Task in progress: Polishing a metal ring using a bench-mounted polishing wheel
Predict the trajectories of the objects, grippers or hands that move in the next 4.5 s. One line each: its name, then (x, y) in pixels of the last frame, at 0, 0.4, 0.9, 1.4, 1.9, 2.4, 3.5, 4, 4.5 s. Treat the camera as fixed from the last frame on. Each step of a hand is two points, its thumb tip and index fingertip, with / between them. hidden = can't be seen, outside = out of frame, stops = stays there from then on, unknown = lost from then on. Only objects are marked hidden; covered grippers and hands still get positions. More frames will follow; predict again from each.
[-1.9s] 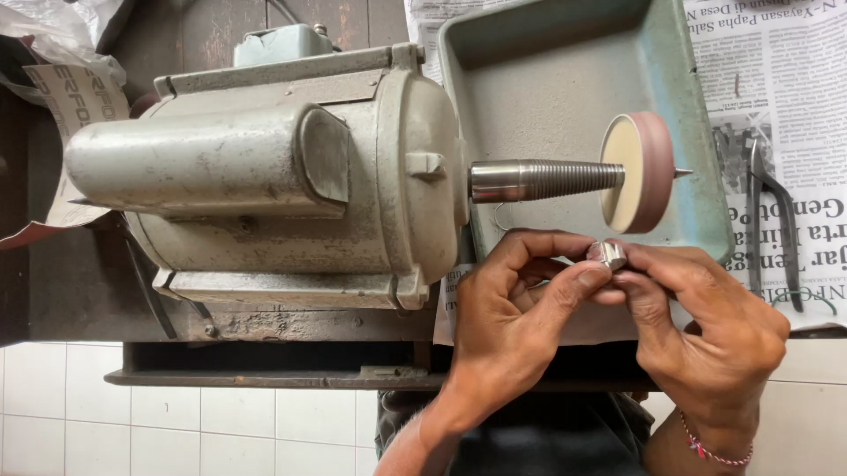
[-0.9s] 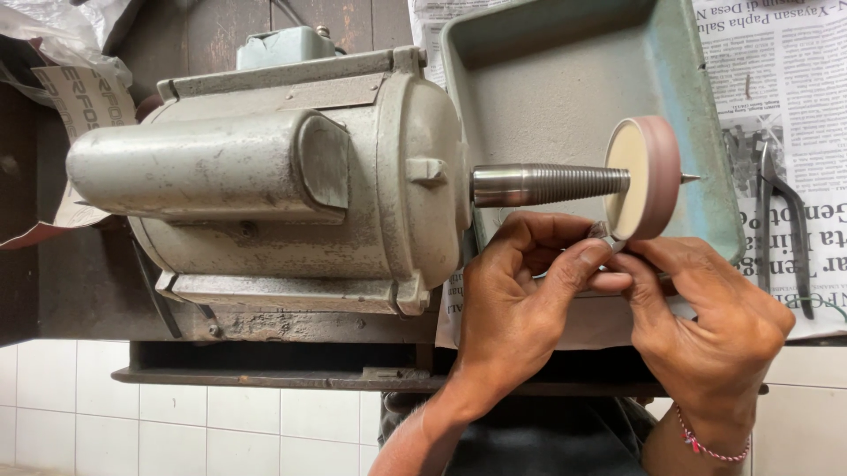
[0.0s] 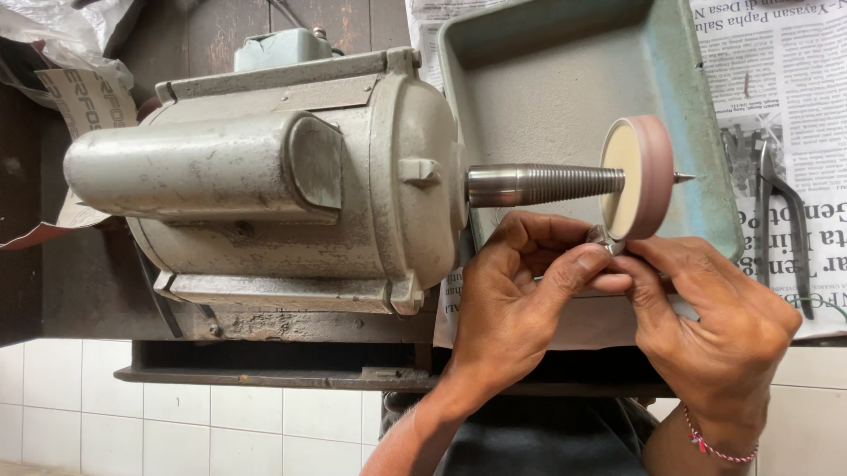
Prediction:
silver metal ring: (605, 241) (601, 234) (602, 256) (600, 293) (612, 291) (615, 285) (613, 279) (603, 259) (601, 246)
left hand: (598, 251)/(587, 239) (593, 239)/(586, 231) (588, 270)/(583, 251) (595, 312)/(590, 273) (596, 301)/(609, 264) (609, 304)/(602, 285) (602, 295)/(607, 261) (588, 268)/(591, 242) (587, 256)/(587, 232)
right hand: (631, 242)/(626, 245) (631, 236)/(626, 239) (617, 261)/(620, 255) (623, 292)/(628, 286) (635, 305)/(631, 295) (635, 286)/(620, 290) (638, 277)/(636, 264) (625, 258)/(628, 258) (631, 253)/(629, 250)

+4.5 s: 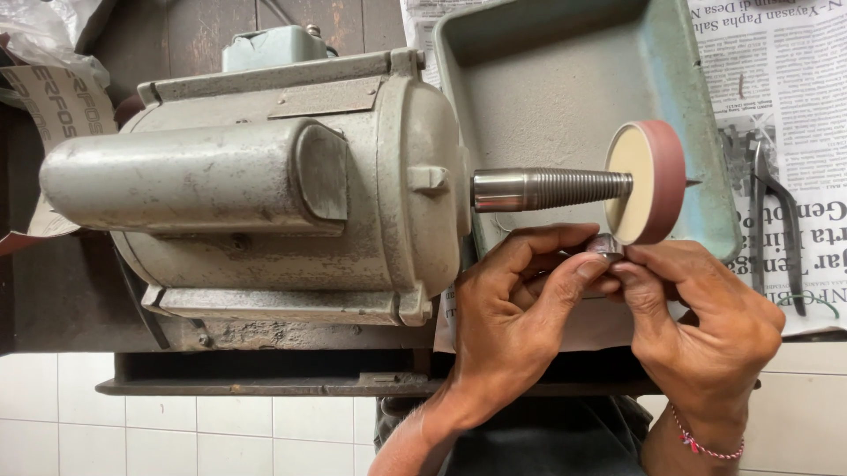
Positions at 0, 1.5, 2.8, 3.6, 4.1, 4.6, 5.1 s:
left hand: (595, 261)/(593, 235) (589, 261)/(587, 239) (591, 267)/(589, 241) (591, 252)/(586, 228) (588, 244)/(585, 226) (591, 243)/(584, 225) (589, 252)/(586, 234)

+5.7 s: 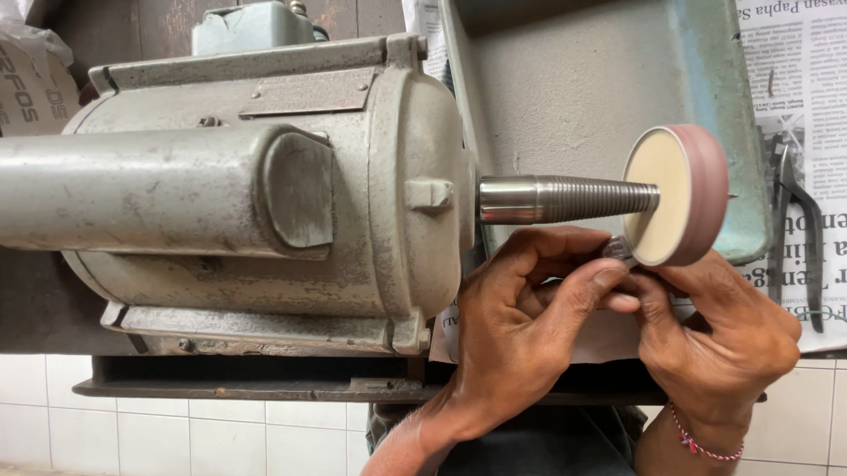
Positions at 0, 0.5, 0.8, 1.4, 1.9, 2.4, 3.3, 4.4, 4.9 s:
silver metal ring: (618, 251) (618, 248) (622, 258) (619, 257) (620, 253) (624, 262) (624, 275) (617, 249) (615, 244)
left hand: (611, 268)/(604, 243) (609, 265)/(604, 239) (611, 274)/(606, 248) (605, 273)/(605, 246) (609, 269)/(606, 243) (612, 277)/(610, 247) (610, 297)/(607, 270) (611, 266)/(605, 247) (612, 259)/(603, 240)

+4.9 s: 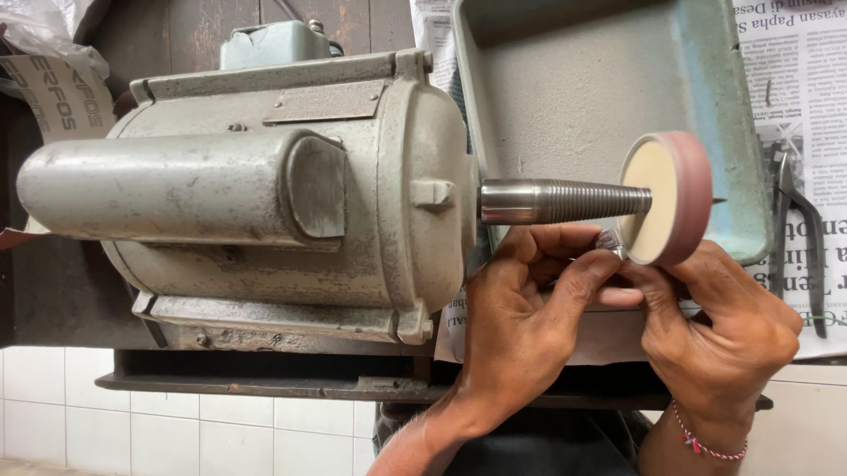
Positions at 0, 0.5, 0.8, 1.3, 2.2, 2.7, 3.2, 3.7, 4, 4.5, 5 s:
silver metal ring: (611, 245) (621, 273) (624, 265) (622, 258) (627, 288) (624, 280) (621, 261) (617, 253) stops
left hand: (606, 256)/(599, 240) (610, 290)/(603, 265) (614, 279)/(607, 255) (615, 273)/(605, 252) (621, 310)/(607, 280) (617, 299)/(604, 273) (617, 276)/(606, 258) (614, 266)/(605, 249) (616, 256)/(601, 240) (616, 268)/(607, 250) (615, 258)/(607, 241)
right hand: (641, 247)/(644, 257) (641, 273)/(651, 276) (643, 267)/(649, 272) (648, 258)/(651, 271) (642, 284)/(651, 275) (647, 281)/(650, 271) (651, 259)/(649, 267) (648, 255)/(649, 269) (648, 248)/(650, 261) (649, 259)/(654, 267) (651, 255)/(653, 260)

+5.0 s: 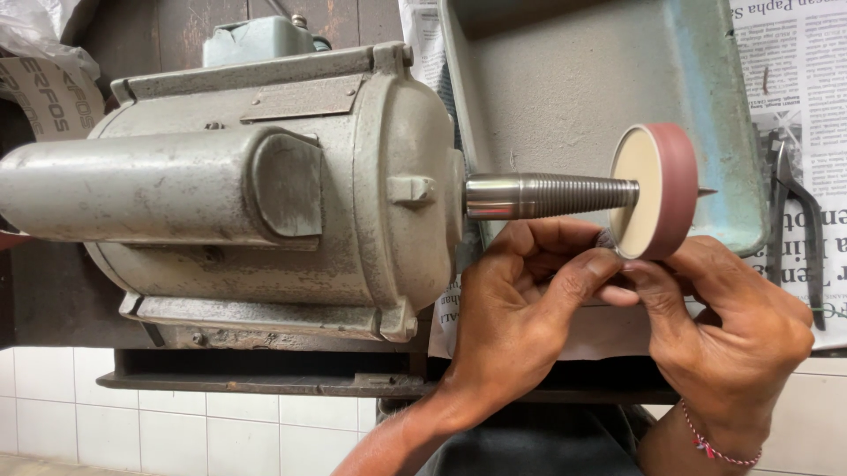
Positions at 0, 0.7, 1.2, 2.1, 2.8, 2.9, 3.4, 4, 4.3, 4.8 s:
silver metal ring: (609, 245) (617, 267) (610, 256) (608, 250) (634, 309) (626, 307) (613, 326) (609, 339) (613, 342) (610, 352)
left hand: (606, 253)/(599, 236) (611, 286)/(598, 262) (599, 269)/(594, 250) (600, 260)/(600, 245) (618, 327)/(612, 296) (613, 321)/(610, 289) (590, 330)/(611, 301) (603, 374)/(607, 315) (605, 377)/(607, 322) (596, 380)/(600, 340)
right hand: (646, 250)/(648, 254) (639, 268)/(645, 270) (633, 259)/(636, 261) (638, 259)/(649, 250) (653, 326)/(651, 286) (641, 327)/(650, 288) (627, 348)/(633, 327) (618, 345)/(618, 343) (619, 351)/(625, 341) (620, 366)/(620, 345)

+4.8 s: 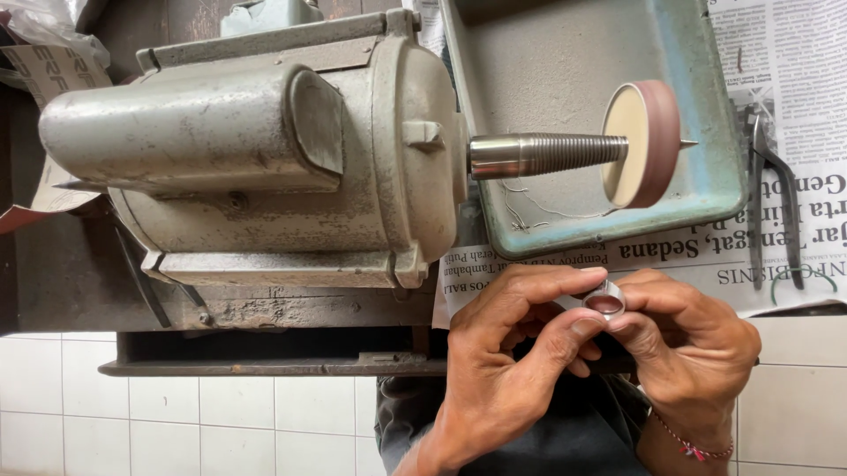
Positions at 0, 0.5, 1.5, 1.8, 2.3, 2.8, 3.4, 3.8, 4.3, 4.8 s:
silver metal ring: (605, 300) (599, 293) (610, 238) (599, 220) (598, 211) (598, 205) (597, 202) (602, 210) stops
left hand: (593, 316)/(596, 280) (591, 309)/(586, 275) (599, 247)/(592, 225) (591, 229)/(580, 216) (589, 217)/(584, 200) (592, 210)/(584, 191) (592, 204)/(584, 192) (589, 215)/(587, 195) stops
right hand: (614, 318)/(614, 301) (615, 312)/(609, 296) (626, 248)/(630, 240) (618, 236)/(622, 226) (620, 224)/(619, 219) (616, 221)/(624, 216) (621, 216)/(626, 213) (612, 220)/(626, 222) (615, 224)/(621, 221) (620, 226)/(627, 221)

